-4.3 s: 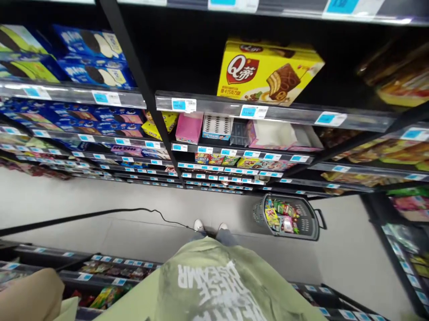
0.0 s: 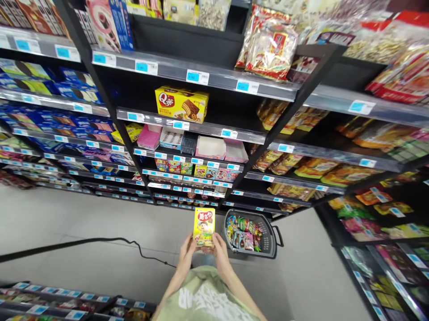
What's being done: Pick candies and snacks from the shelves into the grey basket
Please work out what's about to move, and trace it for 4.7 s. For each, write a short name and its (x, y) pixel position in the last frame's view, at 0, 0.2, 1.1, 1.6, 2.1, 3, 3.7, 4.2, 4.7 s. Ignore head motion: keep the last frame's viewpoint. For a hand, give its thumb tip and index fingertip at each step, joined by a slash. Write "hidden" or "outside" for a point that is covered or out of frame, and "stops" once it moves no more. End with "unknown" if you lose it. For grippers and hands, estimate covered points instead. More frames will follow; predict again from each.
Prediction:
small yellow snack box with cartoon face: (204, 226) (207, 224) (207, 225) (210, 223) (209, 233) (209, 233) (212, 227) (210, 238) (210, 237)
left hand: (196, 238)/(197, 230) (198, 238)/(198, 230) (199, 236)/(197, 229) (204, 244)/(196, 228) (195, 237)/(204, 236) (193, 236)/(206, 243) (207, 251)/(198, 230) (194, 239)/(205, 246) (200, 243)/(200, 240)
right hand: (212, 234)/(210, 235) (214, 233)/(211, 234) (214, 232)/(211, 233) (212, 233)/(213, 233) (204, 243)/(206, 233) (207, 240)/(207, 234) (209, 237)/(209, 232) (204, 245)/(204, 239) (215, 236)/(209, 237)

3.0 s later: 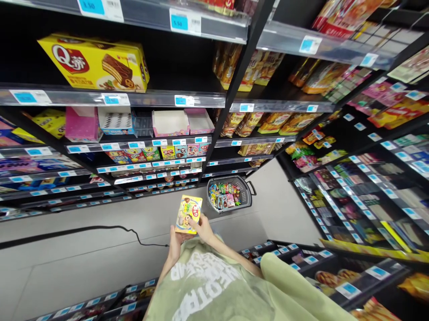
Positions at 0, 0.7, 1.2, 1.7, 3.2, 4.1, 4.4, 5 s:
small yellow snack box with cartoon face: (189, 214) (190, 208) (190, 219) (190, 219) (190, 217) (184, 222) (195, 224) (193, 221)
left hand: (173, 224)/(189, 224) (190, 232)/(177, 216) (174, 227)/(188, 227) (181, 229)/(182, 223) (180, 229)/(178, 221) (180, 231)/(184, 227) (197, 243)/(199, 243) (192, 236)/(194, 230)
right hand: (188, 222)/(187, 216) (189, 219)/(190, 213) (186, 228)/(185, 221) (194, 216)/(190, 218) (195, 215)/(192, 221) (193, 215)/(199, 220) (200, 208)/(202, 209) (201, 206)/(202, 207)

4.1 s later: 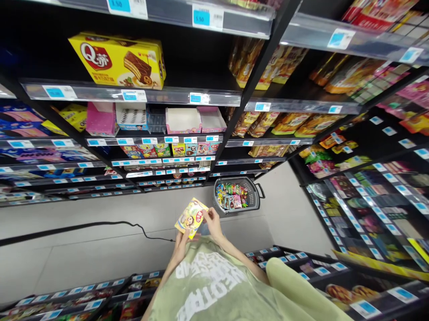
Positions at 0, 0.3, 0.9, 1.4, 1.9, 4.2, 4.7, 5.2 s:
small yellow snack box with cartoon face: (192, 218) (203, 222) (201, 218) (201, 214) (206, 217) hidden hidden (202, 173)
left hand: (188, 227)/(191, 223) (204, 240)/(206, 241) (199, 233)/(201, 228) (197, 230)/(196, 215) (199, 237)/(210, 232) (182, 149)/(185, 147) unknown
right hand: (201, 212)/(207, 218) (209, 206)/(210, 208) (209, 204)/(210, 205) (212, 203)/(202, 206) (210, 205)/(197, 206) unknown

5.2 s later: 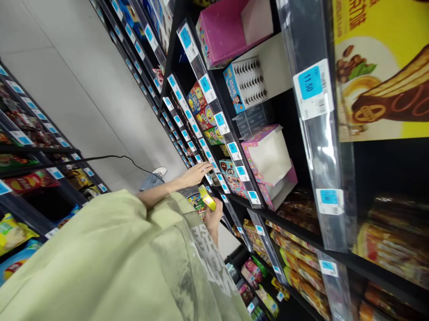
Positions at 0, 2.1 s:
small yellow snack box with cartoon face: (208, 198) (219, 151)
left hand: (202, 174)/(214, 168) (216, 168)/(226, 161)

